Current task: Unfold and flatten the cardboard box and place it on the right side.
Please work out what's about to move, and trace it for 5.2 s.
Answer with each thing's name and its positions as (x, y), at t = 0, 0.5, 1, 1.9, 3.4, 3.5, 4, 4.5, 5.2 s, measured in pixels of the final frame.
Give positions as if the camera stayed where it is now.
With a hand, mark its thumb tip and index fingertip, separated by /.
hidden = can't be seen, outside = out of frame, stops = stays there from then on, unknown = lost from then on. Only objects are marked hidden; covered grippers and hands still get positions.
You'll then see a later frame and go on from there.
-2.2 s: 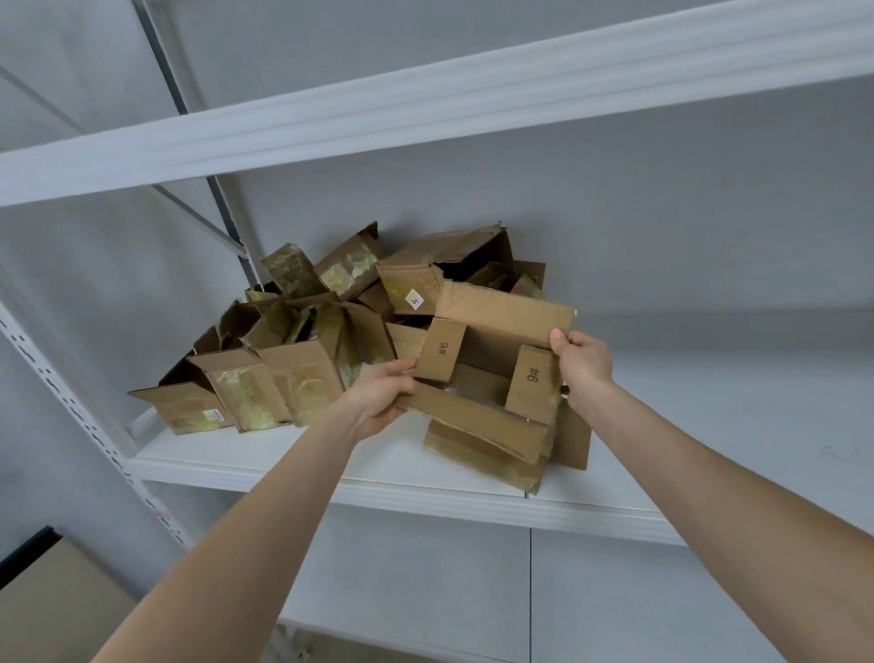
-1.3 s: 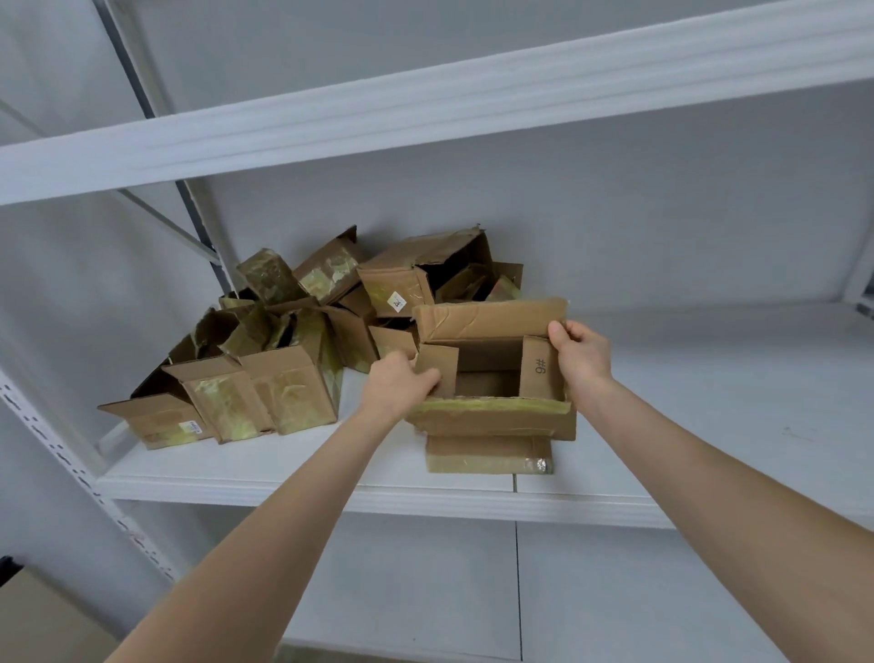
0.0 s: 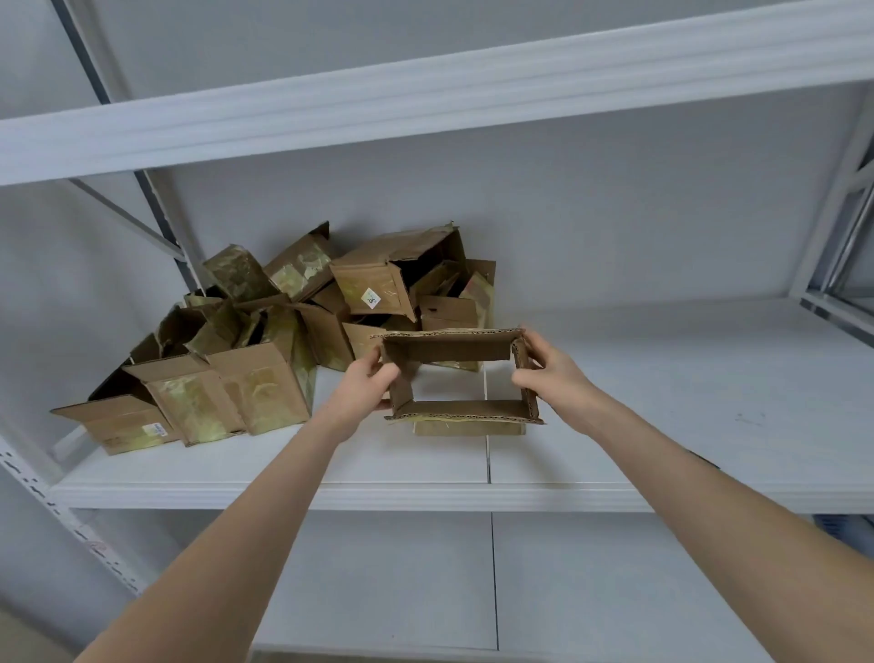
small cardboard box with shipping label: (457, 380) (464, 359) (472, 388) (472, 438) (456, 438) stops
left hand: (392, 363)/(400, 353) (374, 357)/(382, 338) (400, 405)/(406, 383) (433, 432)/(415, 394) (458, 415)/(448, 390) (458, 415)/(448, 391) (445, 443)/(432, 410) (446, 443)/(431, 410) (452, 415)/(447, 390)
right hand: (514, 377)/(511, 328) (557, 336)/(537, 339) (533, 364)/(519, 364) (518, 446)/(535, 412) (462, 414)/(476, 389) (462, 414)/(476, 389) (463, 424)/(475, 403) (456, 443)/(474, 412) (467, 417)/(477, 395)

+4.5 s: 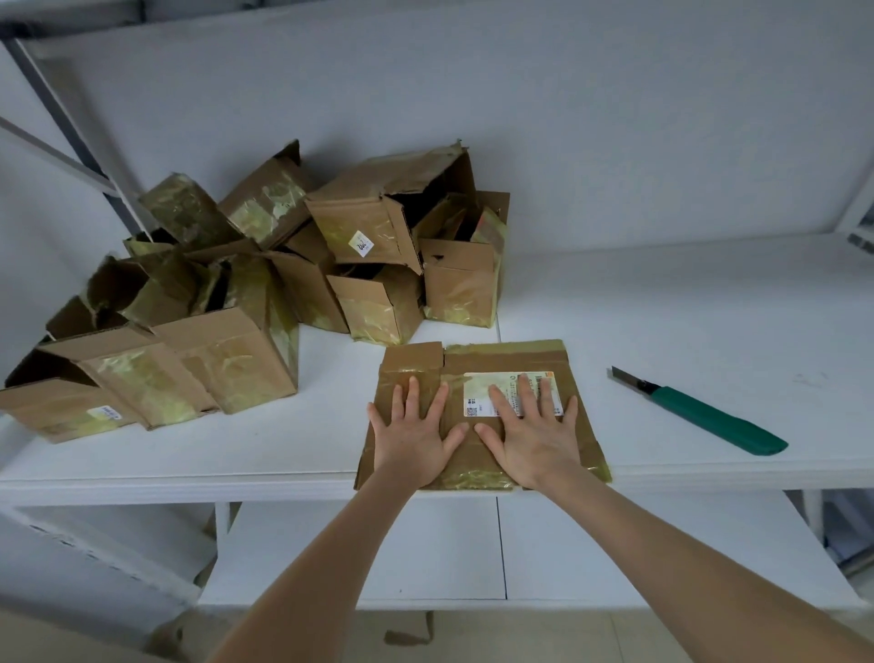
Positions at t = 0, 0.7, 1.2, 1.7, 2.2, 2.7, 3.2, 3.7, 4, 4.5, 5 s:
small cardboard box with shipping label: (478, 416) (474, 419) (475, 424) (471, 411) (491, 389) (660, 342) (773, 334) (813, 344) (829, 333) (816, 328) (816, 328)
left hand: (463, 419)/(442, 379) (466, 384)/(458, 353) (468, 385)/(458, 354) (444, 377)/(420, 354) (439, 372)/(390, 363) (652, 336)/(618, 328) (762, 320)/(755, 311) (827, 343)/(805, 324) (807, 358)/(770, 324) (624, 448)/(590, 409) (385, 451)/(366, 405)
right hand: (476, 420)/(494, 380) (486, 387)/(494, 359) (480, 378)/(489, 350) (525, 410)/(558, 377) (577, 398)/(608, 356) (852, 341)/(862, 312) outside outside outside (685, 410)/(664, 375) (423, 428)/(423, 385)

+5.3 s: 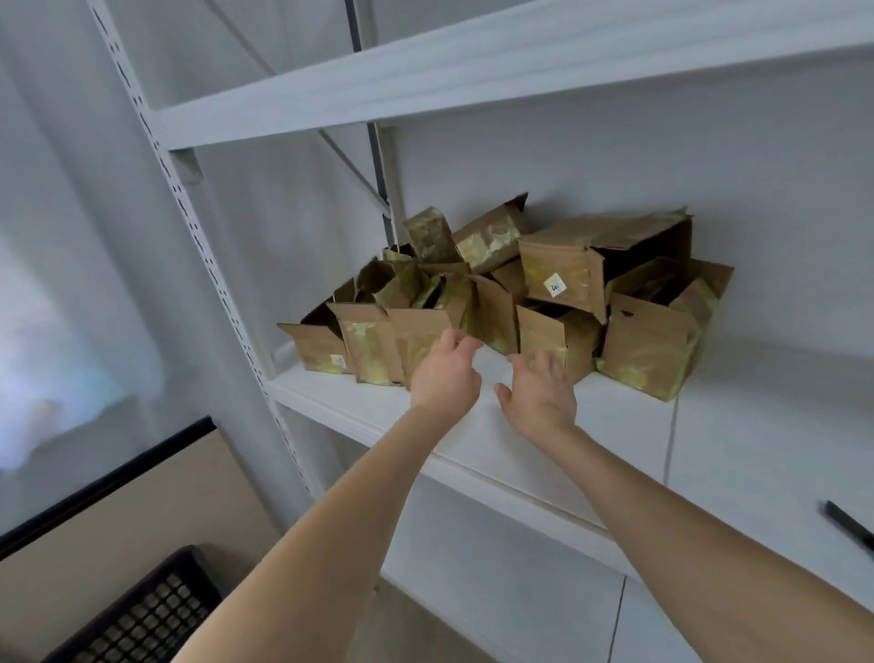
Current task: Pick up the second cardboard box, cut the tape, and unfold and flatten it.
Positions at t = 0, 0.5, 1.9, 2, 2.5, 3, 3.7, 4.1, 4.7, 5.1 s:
taped cardboard box with diamond sticker: (598, 257) (607, 255) (612, 305) (622, 328) (614, 372) (573, 391) (616, 361) (610, 370) (567, 388) (581, 388)
green utility knife: (849, 526) (849, 526) (849, 526) (849, 526) (849, 526) (849, 526) outside (831, 518) (652, 384) (676, 362)
left hand: (467, 364)/(474, 339) (471, 263)/(477, 243) (543, 271)/(531, 259) (560, 307)/(548, 273) (543, 369)/(570, 295) (556, 405)/(560, 325) (613, 381)/(652, 294) (613, 401)/(635, 308) (514, 422)/(517, 319) (513, 399)/(507, 317)
right hand: (500, 378)/(513, 351) (518, 273)/(518, 247) (698, 303)/(778, 310) (685, 315)/(780, 316) (658, 339)/(689, 344) (610, 373)/(636, 377) outside (857, 563)/(867, 552) (620, 389)/(646, 381) (640, 354)/(670, 336)

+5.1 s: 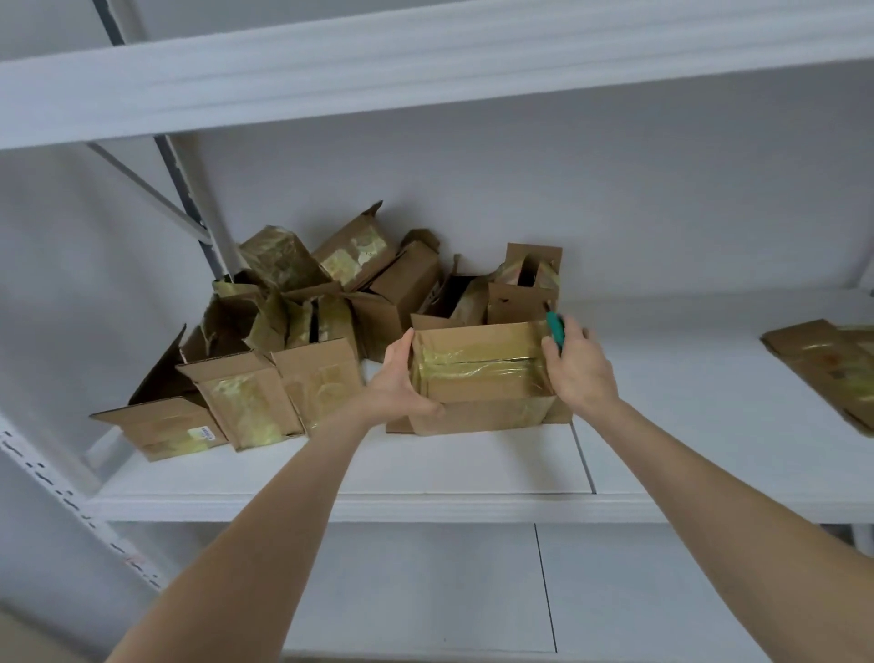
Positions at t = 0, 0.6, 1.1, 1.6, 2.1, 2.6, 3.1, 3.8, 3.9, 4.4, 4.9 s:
green utility knife: (556, 332) (455, 360) (463, 388) (484, 400) (596, 390) (653, 400) (676, 394) (712, 398) (708, 397) (666, 405) (652, 407)
left hand: (445, 408)/(409, 329) (449, 409)/(414, 333) (433, 382)/(432, 365) (417, 389)/(421, 386) (409, 375)/(420, 385) (444, 373)/(430, 314) (508, 406)/(492, 317) (475, 409)/(466, 316) (479, 413)/(471, 320) stops
right hand: (545, 333)/(557, 312) (473, 356)/(460, 335) (470, 372)/(451, 353) (486, 377)/(462, 367) (578, 371)/(565, 371) (592, 372)/(575, 364) (599, 376)/(580, 359) (623, 380)/(602, 370) (612, 373)/(593, 351) (580, 377)/(563, 355) (576, 382)/(559, 360)

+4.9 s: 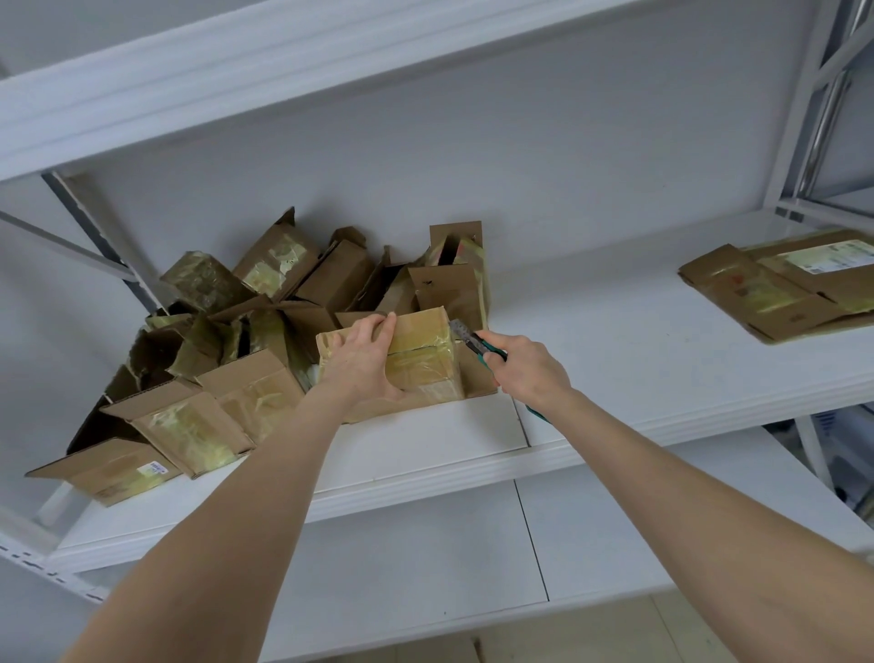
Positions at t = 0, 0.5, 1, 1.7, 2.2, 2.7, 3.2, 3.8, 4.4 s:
taped cardboard box with diamond sticker: (395, 364) (394, 363) (394, 362) (394, 365) (394, 364) (422, 386) (452, 409) (425, 421) (401, 379)
green utility knife: (496, 358) (503, 377) (510, 363) (497, 375) (505, 392) (508, 373) (524, 366) (509, 371) (490, 367)
left hand: (413, 391)/(392, 309) (411, 390)/(392, 309) (410, 390)/(391, 309) (411, 393)/(394, 310) (408, 390)/(393, 310) (461, 355)/(409, 303) (424, 358)/(405, 311) (378, 343)/(368, 353) (360, 362)/(327, 331)
right hand: (490, 348)/(475, 330) (495, 364)/(473, 347) (504, 350)/(486, 333) (488, 363)/(473, 339) (498, 378)/(472, 362) (472, 347)/(486, 358) (460, 362)/(502, 371) (458, 386)/(487, 368) (442, 354)/(469, 341)

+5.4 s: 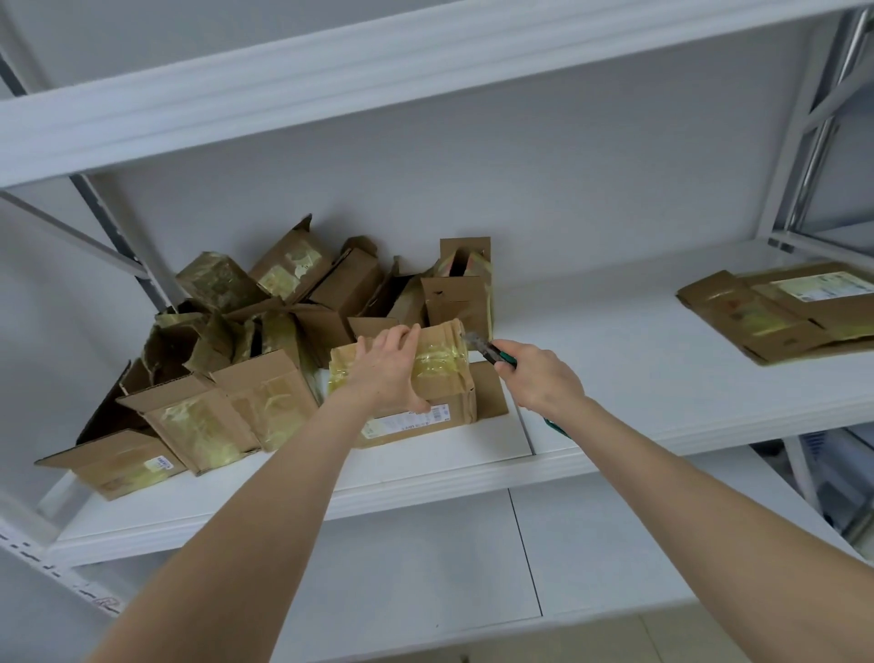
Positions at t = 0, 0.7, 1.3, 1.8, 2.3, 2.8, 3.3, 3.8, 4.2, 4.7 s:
taped cardboard box with diamond sticker: (407, 383) (408, 383) (401, 384) (403, 383) (403, 382) (404, 383) (401, 385) (402, 382) (424, 374) (420, 381)
green utility knife: (511, 366) (491, 362) (497, 372) (485, 345) (479, 349) (479, 359) (478, 373) (511, 383) (558, 358) (593, 398)
left hand: (434, 405)/(419, 321) (434, 407)/(421, 323) (429, 400)/(414, 322) (429, 400)/(414, 322) (430, 401)/(414, 323) (431, 403)/(419, 324) (429, 400)/(414, 324) (428, 397)/(413, 321) (446, 387)/(433, 311) (443, 380)/(421, 318)
right hand: (501, 356)/(486, 343) (510, 366)/(487, 354) (508, 377)/(494, 374) (496, 348)/(485, 342) (499, 355)/(482, 351) (496, 365)/(482, 357) (498, 383)/(485, 375) (492, 365)/(476, 354) (585, 390)/(561, 359) (430, 367)/(450, 369)

